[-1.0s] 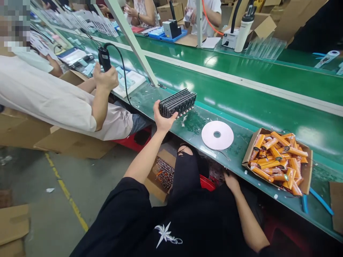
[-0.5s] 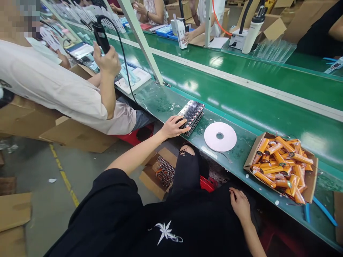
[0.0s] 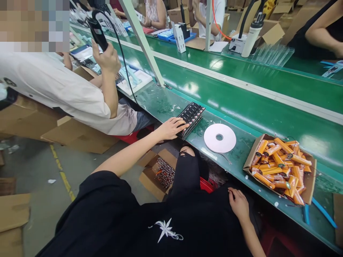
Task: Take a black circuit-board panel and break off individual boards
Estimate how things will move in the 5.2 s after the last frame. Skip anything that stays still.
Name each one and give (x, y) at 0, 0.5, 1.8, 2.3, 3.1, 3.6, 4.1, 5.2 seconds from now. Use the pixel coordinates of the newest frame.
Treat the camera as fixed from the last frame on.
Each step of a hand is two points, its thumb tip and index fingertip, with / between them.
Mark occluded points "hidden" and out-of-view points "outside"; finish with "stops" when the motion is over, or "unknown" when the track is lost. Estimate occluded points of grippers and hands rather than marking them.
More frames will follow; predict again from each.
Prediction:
black circuit-board panel: (189, 117) (189, 116) (213, 155) (238, 151) (218, 138) (227, 144) (230, 149) (229, 163)
blue-handled cutters: (314, 208) (314, 208) (314, 208) (285, 200) (238, 187) (235, 189) (238, 187) (237, 191)
left hand: (176, 135)/(188, 126) (186, 132)/(187, 126) (206, 167)/(213, 152) (231, 160)/(231, 167) (229, 171)/(222, 152) (229, 174)/(225, 159) (230, 178)/(224, 170) (225, 170)/(224, 168)
right hand: (230, 191)/(226, 189) (230, 191)/(226, 189) (241, 197)/(236, 190) unknown

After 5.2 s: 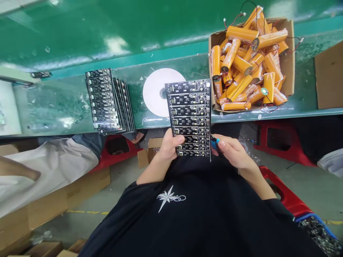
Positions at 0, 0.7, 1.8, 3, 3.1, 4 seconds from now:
black circuit-board panel: (190, 118) (193, 129) (202, 150) (208, 151) (205, 151) (198, 162)
blue-handled cutters: (215, 142) (216, 137) (221, 135) (296, 98) stops
left hand: (184, 135)/(191, 127) (189, 133)/(191, 133) (198, 139)/(200, 140) (208, 135)/(214, 139) (209, 137)/(211, 143) (211, 145)/(206, 152)
right hand: (217, 142)/(211, 154) (218, 139)/(207, 145) (220, 136)/(205, 145) (309, 99)/(311, 88) (291, 120)/(278, 107) (215, 146)/(213, 143)

